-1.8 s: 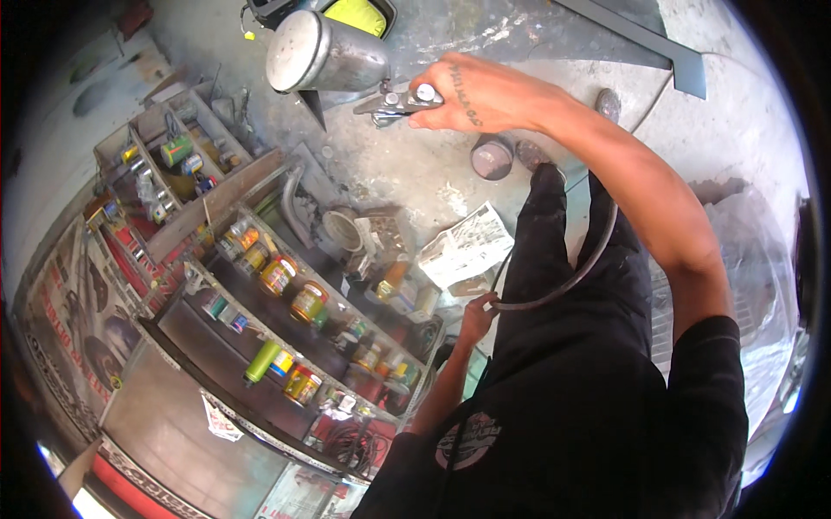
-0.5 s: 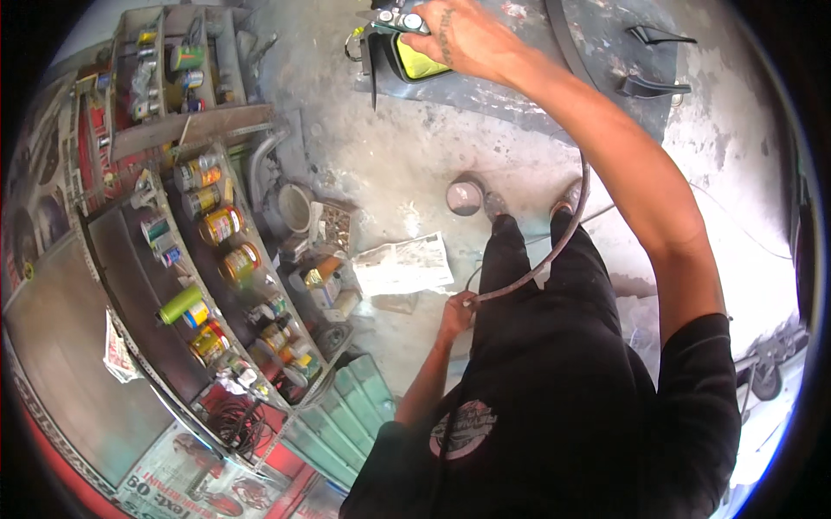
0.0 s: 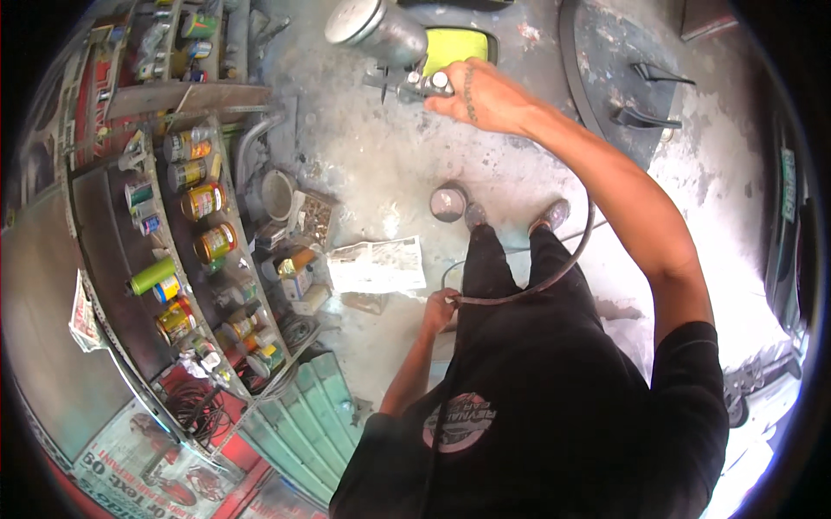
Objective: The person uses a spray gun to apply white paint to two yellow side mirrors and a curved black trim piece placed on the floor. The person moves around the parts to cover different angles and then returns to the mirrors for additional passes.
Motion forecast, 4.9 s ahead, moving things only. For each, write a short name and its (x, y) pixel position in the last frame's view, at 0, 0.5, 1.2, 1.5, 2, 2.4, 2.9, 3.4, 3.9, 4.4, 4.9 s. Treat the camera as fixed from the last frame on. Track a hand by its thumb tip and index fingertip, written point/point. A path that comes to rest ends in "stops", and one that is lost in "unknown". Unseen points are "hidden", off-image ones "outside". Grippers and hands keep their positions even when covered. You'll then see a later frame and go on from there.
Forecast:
silver spray gun with paint cup: (403, 54) (433, 27) (399, 44) (397, 54) (400, 64) (405, 33) (450, 100) (447, 142) (439, 160) (479, 178) (453, 165)
dark rubber air hose: (561, 272) (570, 253) (530, 265) (528, 272) (534, 279) (536, 266) (529, 291) (431, 299) (403, 284) (399, 279) (384, 285)
left hand: (458, 305)/(457, 296) (468, 301)/(467, 295) (414, 283)/(413, 278) (409, 290)/(409, 285) (410, 283)/(410, 278) (412, 283)/(412, 279) (394, 289)/(395, 285) (350, 289)/(354, 287) (344, 289)/(345, 286) (341, 284)/(342, 283) (332, 283)/(336, 279)
right hand: (433, 101)/(450, 92) (451, 67)/(470, 62) (410, 97)/(428, 84) (405, 101)/(425, 92) (408, 116)/(429, 103) (411, 89)/(436, 80) (442, 149)/(459, 143) (414, 178)/(430, 171) (400, 177)/(413, 174) (431, 187)/(443, 185) (426, 198)/(442, 187)

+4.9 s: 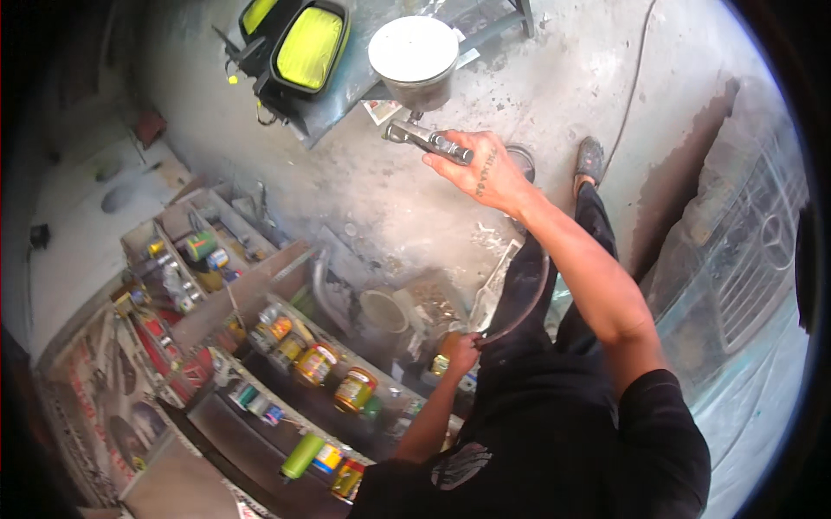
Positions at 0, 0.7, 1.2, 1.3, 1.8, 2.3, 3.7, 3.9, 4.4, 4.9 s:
silver spray gun with paint cup: (417, 99) (439, 53) outside outside outside outside outside outside outside outside
dark rubber air hose: (532, 302) (533, 304) (539, 270) (553, 270) (574, 232) (597, 214) (564, 185) (558, 175) (571, 133) (608, 90)
left hand: (480, 345)/(481, 337) (483, 336)/(482, 331) (505, 323)/(499, 320) (507, 323)/(500, 320) (536, 300)/(528, 298) (534, 288)/(530, 283) (532, 251)/(523, 251) (542, 242)/(534, 244) (577, 208)/(570, 214) (590, 189)/(580, 191)
right hand: (434, 156)/(443, 134) (467, 109)/(462, 98) (480, 15)/(478, 11) (484, 22)/(481, 18) outside outside outside outside outside outside

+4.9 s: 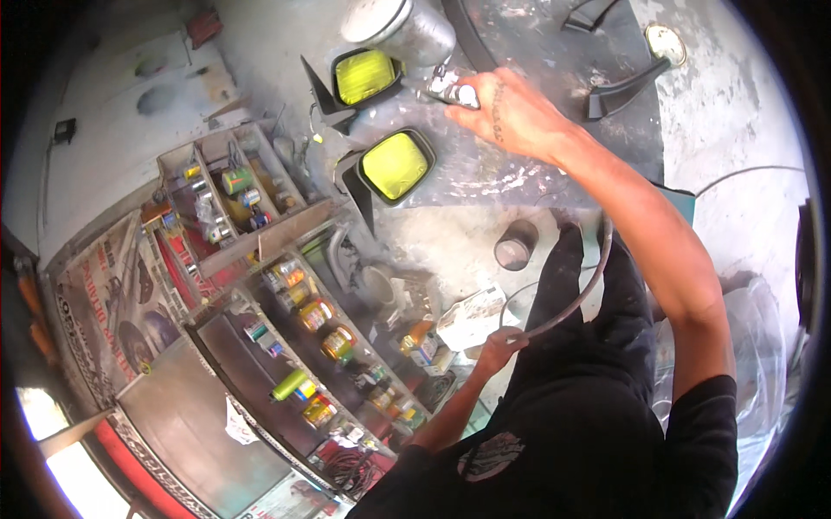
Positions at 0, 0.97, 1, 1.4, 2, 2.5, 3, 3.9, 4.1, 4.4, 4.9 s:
silver spray gun with paint cup: (426, 49) (363, 38) (361, 39) (342, 44) (332, 69) (326, 24) (289, 28) (298, 91) (303, 109) (294, 106) (293, 110)
dark rubber air hose: (591, 283) (540, 254) (541, 256) (544, 265) (547, 262) (527, 243) (531, 228) (573, 241) (586, 239) (585, 225) (597, 215)
left hand: (526, 342)/(522, 337) (482, 318)/(480, 315) (481, 318)/(480, 314) (489, 321)/(488, 317) (497, 325)/(495, 321) (495, 316)/(494, 313) (502, 307)/(502, 303) (512, 311)/(510, 304) (517, 310)/(515, 303) (520, 306)/(517, 300) (527, 300)/(521, 293)
right hand: (455, 108)/(466, 97) (367, 71)/(389, 64) (367, 77)/(389, 70) (356, 84)/(378, 76) (354, 102)/(368, 92) (337, 53)/(353, 44) (313, 56)/(326, 47) (333, 118)/(341, 103) (337, 138)/(347, 117) (326, 136)/(344, 120) (326, 142)/(335, 122)

